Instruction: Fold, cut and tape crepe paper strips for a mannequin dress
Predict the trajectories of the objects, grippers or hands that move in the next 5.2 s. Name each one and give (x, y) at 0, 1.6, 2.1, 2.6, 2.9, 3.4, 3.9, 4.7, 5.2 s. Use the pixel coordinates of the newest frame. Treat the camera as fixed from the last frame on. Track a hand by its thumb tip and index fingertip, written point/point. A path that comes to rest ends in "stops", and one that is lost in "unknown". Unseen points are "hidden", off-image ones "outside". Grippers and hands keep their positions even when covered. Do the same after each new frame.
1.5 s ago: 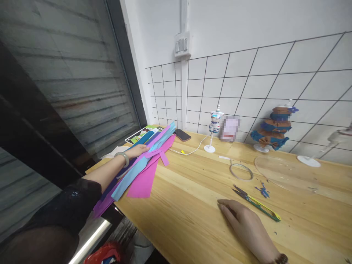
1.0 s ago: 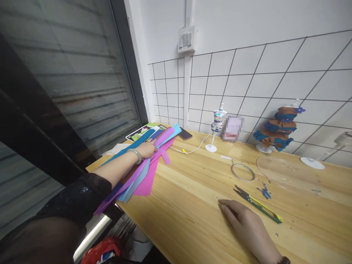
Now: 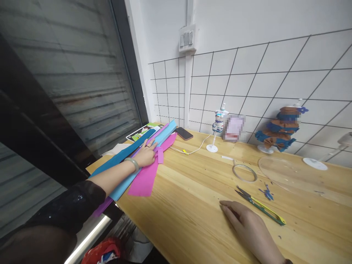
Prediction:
magenta crepe paper sheet: (150, 170) (224, 203) (212, 183) (208, 178) (208, 178) (207, 177) (207, 177) (210, 181) (209, 184)
left hand: (156, 157)/(154, 157) (197, 166)/(193, 160) (179, 152)/(174, 149) (173, 151)/(169, 140) (193, 172)/(197, 167) (193, 174)/(196, 171) (192, 175)/(196, 170) (176, 162)/(181, 164) (175, 164)/(182, 165)

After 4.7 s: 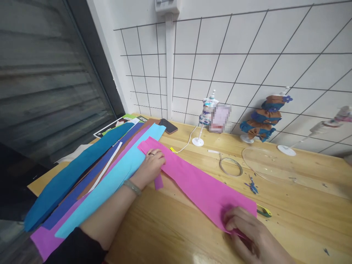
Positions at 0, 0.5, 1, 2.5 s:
magenta crepe paper sheet: (199, 186) (199, 190) (197, 189) (192, 177)
left hand: (159, 163)/(165, 165) (158, 166)/(166, 166) (158, 167)/(167, 166) (157, 171)/(158, 177)
right hand: (231, 233)/(230, 238) (236, 225)/(230, 226) (238, 205)/(237, 195) (236, 235)/(227, 212)

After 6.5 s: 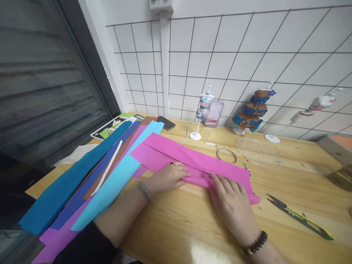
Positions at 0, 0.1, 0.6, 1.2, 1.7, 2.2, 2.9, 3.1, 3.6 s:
magenta crepe paper sheet: (194, 165) (194, 165) (195, 168) (195, 169) (196, 169) (197, 171) (193, 170) stops
left hand: (187, 185)/(192, 178) (187, 181)/(191, 179) (187, 183)/(189, 182) (174, 173)/(177, 177) (170, 170)/(166, 177) (167, 166)/(158, 170) (168, 169)/(163, 171) stops
right hand: (214, 191)/(211, 176) (211, 194)/(211, 178) (218, 196)/(210, 185) (256, 218)/(244, 205) (260, 211)/(252, 204) (255, 201)/(257, 213) (221, 183)/(219, 180) (219, 177)/(219, 183) (217, 148)/(220, 151)

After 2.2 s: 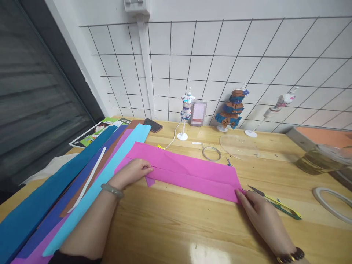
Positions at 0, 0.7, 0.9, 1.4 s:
left hand: (154, 169)/(144, 175) (155, 173)/(150, 175) stops
right hand: (237, 194)/(240, 205) (207, 180)/(205, 178) (204, 175)/(205, 181) (202, 147)/(206, 149)

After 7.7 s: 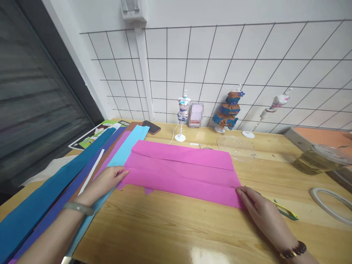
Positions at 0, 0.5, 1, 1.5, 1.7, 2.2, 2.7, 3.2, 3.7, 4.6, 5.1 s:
left hand: (130, 171)/(119, 178) (131, 171)/(125, 179) (131, 171)/(125, 178) (131, 170)/(129, 173) (131, 170)/(129, 173) (130, 169)/(128, 173) (130, 170)/(128, 173) (132, 170)/(128, 172) (129, 168)/(126, 161) stops
right hand: (239, 194)/(236, 195) (237, 195)/(233, 191) (237, 195)/(234, 191) (238, 194)/(235, 191) (236, 193)/(236, 193) (237, 189)/(240, 195) (240, 193)/(238, 195) (239, 194)/(239, 196) (239, 194)/(240, 196) (241, 193)/(240, 192) (243, 192)/(243, 186)

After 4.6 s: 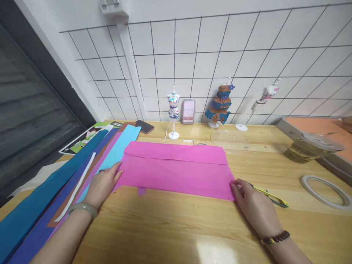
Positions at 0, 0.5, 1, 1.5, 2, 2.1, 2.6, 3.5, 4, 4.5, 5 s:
yellow-handled thread snips: (269, 196) (269, 196) (269, 196) (269, 196) (269, 196) (269, 196) (269, 196) (269, 196) (269, 196) (269, 196) (253, 188)
left hand: (122, 171)/(121, 163) (122, 171)/(120, 163) (162, 189)/(161, 171) (193, 226)/(192, 195) (192, 223)/(193, 195) (192, 222)/(193, 195) (192, 223)/(193, 195) (134, 199)/(132, 180) (132, 197)/(126, 179) (128, 197)/(126, 179) (143, 190)/(142, 172)
right hand: (234, 187)/(233, 186) (235, 186)/(236, 179) (235, 189)/(233, 182) (225, 194)/(221, 181) (201, 213)/(195, 192) (205, 214)/(200, 194) (200, 217)/(196, 195) (229, 226)/(227, 200) (227, 225)/(227, 200) (233, 224)/(234, 203) (261, 204)/(254, 190)

